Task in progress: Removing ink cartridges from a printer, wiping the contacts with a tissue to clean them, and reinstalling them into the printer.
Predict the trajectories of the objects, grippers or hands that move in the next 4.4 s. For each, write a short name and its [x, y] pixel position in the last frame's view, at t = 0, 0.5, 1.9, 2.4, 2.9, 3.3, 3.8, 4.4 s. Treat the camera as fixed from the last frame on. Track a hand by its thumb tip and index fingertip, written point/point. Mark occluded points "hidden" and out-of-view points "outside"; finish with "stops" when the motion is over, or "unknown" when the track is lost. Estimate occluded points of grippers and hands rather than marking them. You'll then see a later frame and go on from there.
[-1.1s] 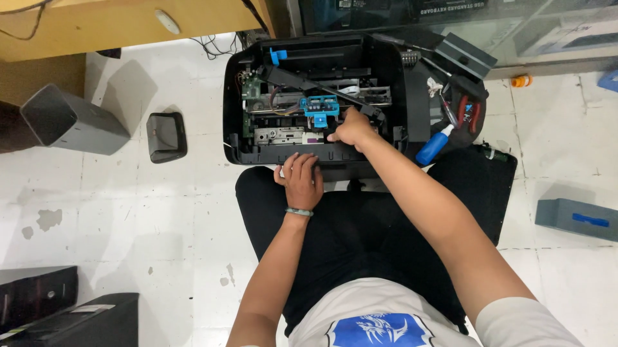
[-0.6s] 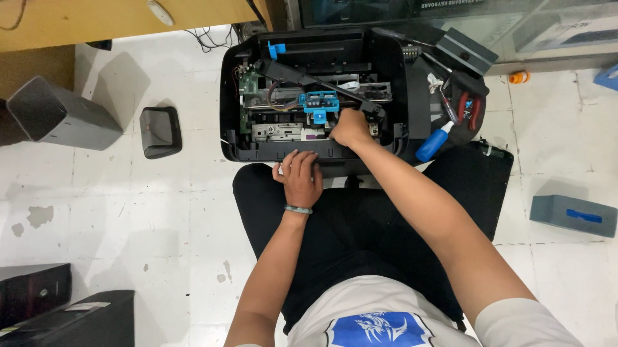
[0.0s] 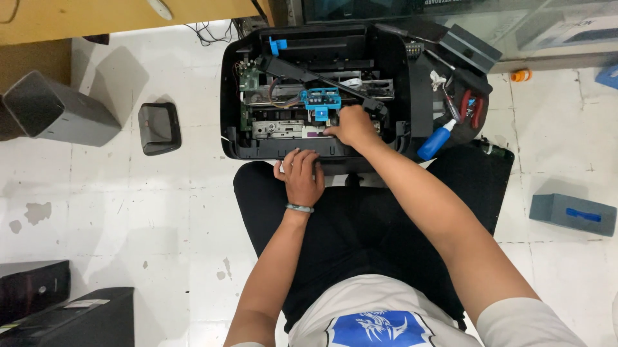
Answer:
left hand: [316, 163]/[318, 157] [316, 163]/[318, 158] [318, 165]/[320, 158] [316, 164]/[321, 159] [314, 164]/[320, 158] [314, 164]/[319, 157] [315, 161]/[315, 156] [324, 134]/[314, 132]
right hand: [326, 133]/[344, 128] [319, 131]/[343, 129] [323, 133]/[340, 140] [325, 136]/[340, 139] [326, 130]/[338, 142] [326, 135]/[339, 141] stops

